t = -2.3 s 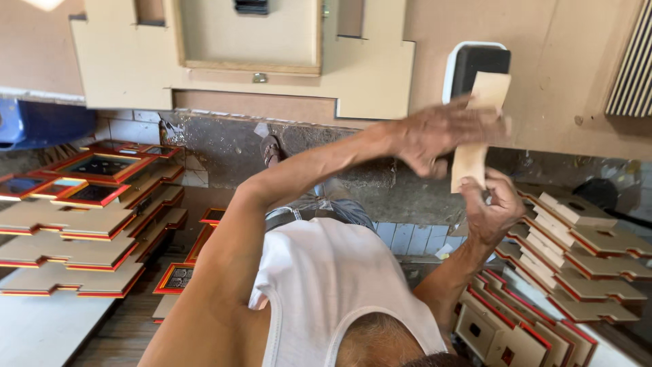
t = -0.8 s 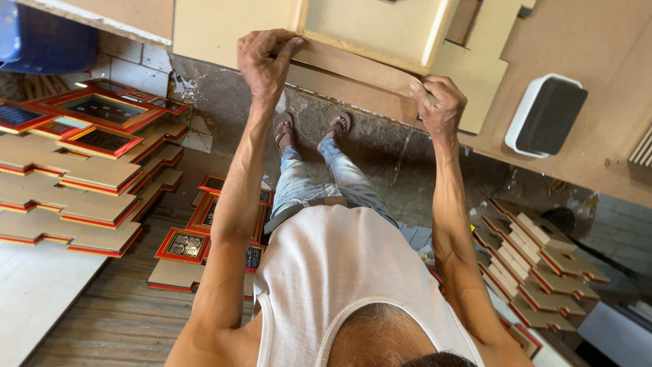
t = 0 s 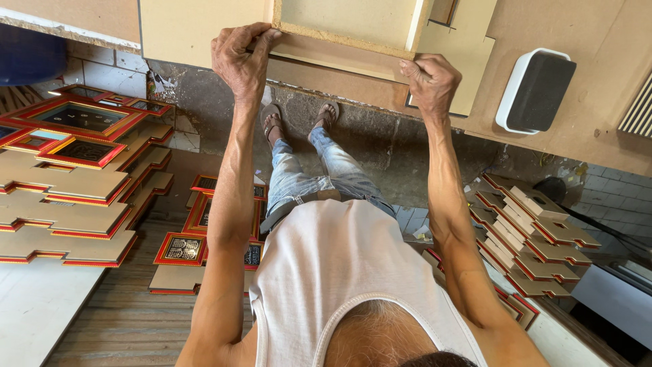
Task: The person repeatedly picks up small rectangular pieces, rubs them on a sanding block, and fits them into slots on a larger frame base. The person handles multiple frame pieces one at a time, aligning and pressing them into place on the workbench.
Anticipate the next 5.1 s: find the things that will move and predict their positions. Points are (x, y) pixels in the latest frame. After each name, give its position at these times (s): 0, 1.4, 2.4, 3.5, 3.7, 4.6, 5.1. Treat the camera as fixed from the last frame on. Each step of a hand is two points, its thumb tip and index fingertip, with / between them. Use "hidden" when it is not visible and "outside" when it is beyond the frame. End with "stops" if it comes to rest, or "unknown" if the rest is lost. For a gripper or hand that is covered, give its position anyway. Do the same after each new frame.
left hand: (277, 33)/(265, 26) (302, 38)/(305, 15) (348, 37)/(339, 29) (301, 81)/(285, 42) (338, 102)/(335, 64) (273, 42)/(274, 3) (366, 63)/(375, 47)
right hand: (401, 58)/(410, 62) (365, 55)/(374, 39) (342, 39)/(354, 32) (380, 109)/(391, 71) (385, 112)/(397, 76) (386, 107)/(396, 81) (389, 79)/(396, 66)

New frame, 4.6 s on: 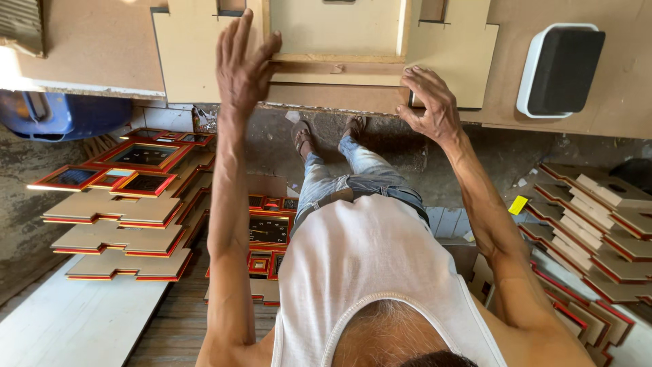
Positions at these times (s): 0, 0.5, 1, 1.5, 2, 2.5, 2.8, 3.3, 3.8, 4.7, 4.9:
left hand: (281, 67)/(275, 33) (372, 70)/(377, 53) (386, 67)/(386, 33) (386, 74)/(394, 68) (393, 69)/(402, 29) (290, 62)/(251, 34) (295, 57)/(259, 28) (288, 52)/(267, 23) (366, 104)/(357, 72) (378, 74)/(384, 69) (380, 64)/(393, 47)
right hand: (399, 109)/(404, 82) (398, 81)/(402, 67) (424, 80)/(433, 68) (426, 84)/(431, 72) (426, 77)/(432, 61) (394, 68)/(399, 53) (390, 64)/(401, 60) (397, 59)/(403, 55) (418, 67)/(427, 49) (426, 88)/(430, 72) (440, 97)/(444, 84)

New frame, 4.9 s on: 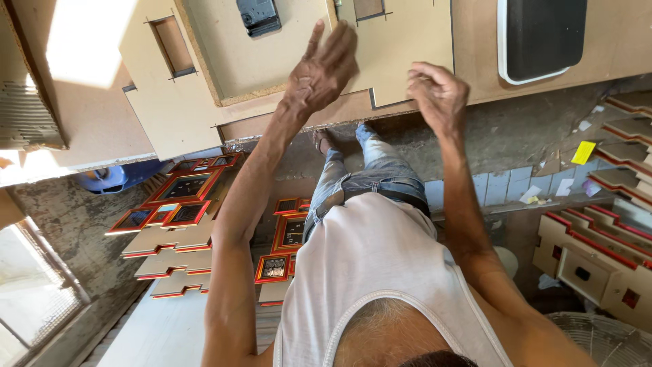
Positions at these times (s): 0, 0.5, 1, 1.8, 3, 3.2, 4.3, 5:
left hand: (347, 61)/(354, 41) (346, 74)/(343, 48) (354, 71)/(357, 64) (343, 73)/(347, 27) (322, 41)/(316, 26) (329, 50)/(324, 29) (360, 29)/(358, 15) (259, 99)/(228, 67)
right hand: (415, 79)/(415, 64) (458, 56)/(480, 29) (457, 66)/(470, 46) (354, 69)/(360, 66) (340, 88)/(341, 52) (373, 64)/(378, 21) (401, 8)/outside (428, 8)/outside

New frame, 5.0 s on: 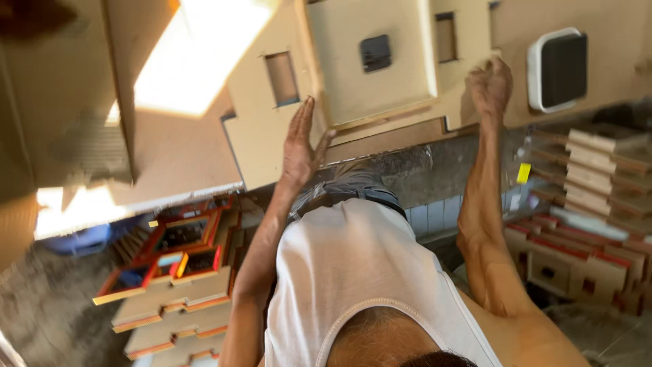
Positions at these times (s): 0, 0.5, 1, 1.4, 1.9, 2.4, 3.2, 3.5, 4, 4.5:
wooden clock frame with raised back box: (375, 54) (372, 49) (361, 15) outside (350, 6) stops
brown paper tape strip: (383, 119) (378, 116) (317, 78) (283, 36) (284, 26) stops
brown paper tape strip: hidden hidden hidden hidden hidden hidden (447, 114) (485, 142) (531, 67) (521, 74)
left hand: (330, 132)/(305, 103) (318, 110)/(297, 77) unknown
right hand: (471, 61)/(492, 45) (462, 71)/(491, 46) (396, 154)/(404, 122) (376, 162)/(365, 134) (353, 129)/(346, 100) (355, 138)/(351, 109) (452, 126)/(454, 103) (491, 147)/(498, 140) (527, 86)/(533, 84) (527, 111)/(546, 106)

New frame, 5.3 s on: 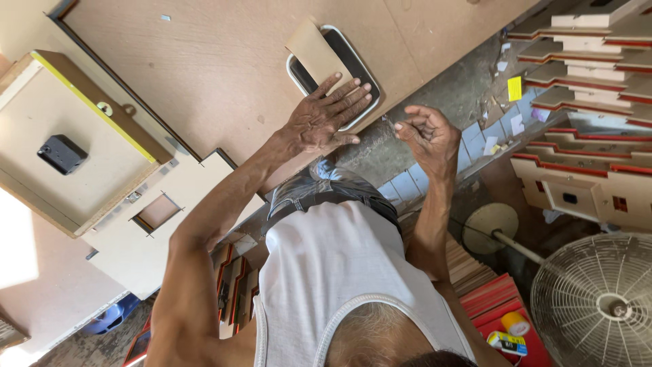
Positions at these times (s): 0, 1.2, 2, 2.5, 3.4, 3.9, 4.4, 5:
brown paper tape strip: (323, 67) (332, 62) (355, 80) (374, 107) (234, 146) (174, 178) (163, 164) (162, 162)
left hand: (359, 143)/(367, 91) (362, 134)/(362, 72) (367, 117)/(357, 57) (353, 98)/(350, 49) (279, 203)/(282, 181) (135, 208)/(134, 210) (119, 197)/(110, 198) (120, 194)/(113, 197)
right hand: (400, 125)/(409, 109) (360, 102)/(373, 89) (388, 127)/(393, 128) (409, 153)/(412, 153) (292, 206)/(292, 199) (212, 150)/(216, 140) (208, 130)/(212, 121) (208, 127)/(213, 120)

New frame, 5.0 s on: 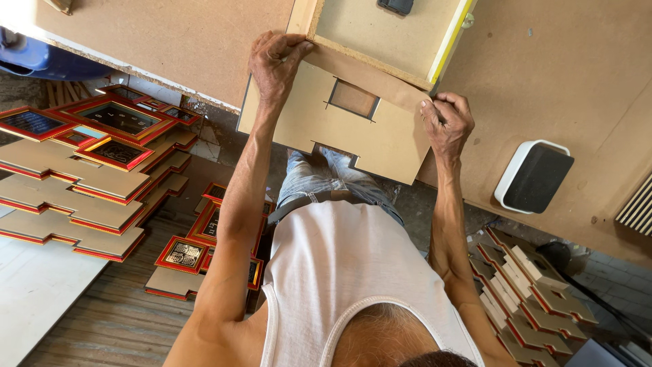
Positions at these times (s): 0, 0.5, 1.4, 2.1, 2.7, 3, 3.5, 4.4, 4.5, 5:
brown paper tape strip: (368, 74) (365, 77) (366, 74) (359, 72) (357, 64) (358, 69) stops
left hand: (309, 45)/(302, 39) (306, 46)/(299, 43) (309, 46)/(303, 42) (319, 41)/(309, 36) (333, 56)/(331, 26) (325, 56)/(333, 36) (314, 51)/(320, 37) (311, 65)/(307, 33) (328, 89)/(335, 64) (324, 93)/(312, 53)
right hand: (423, 101)/(429, 102) (423, 98)/(427, 101) (422, 99)/(445, 95) (345, 51)/(352, 24) (386, 78)/(397, 62) (389, 84)/(400, 73) (410, 84)/(407, 78) (397, 106)/(406, 92) (359, 113)/(371, 94) (391, 132)/(406, 101)

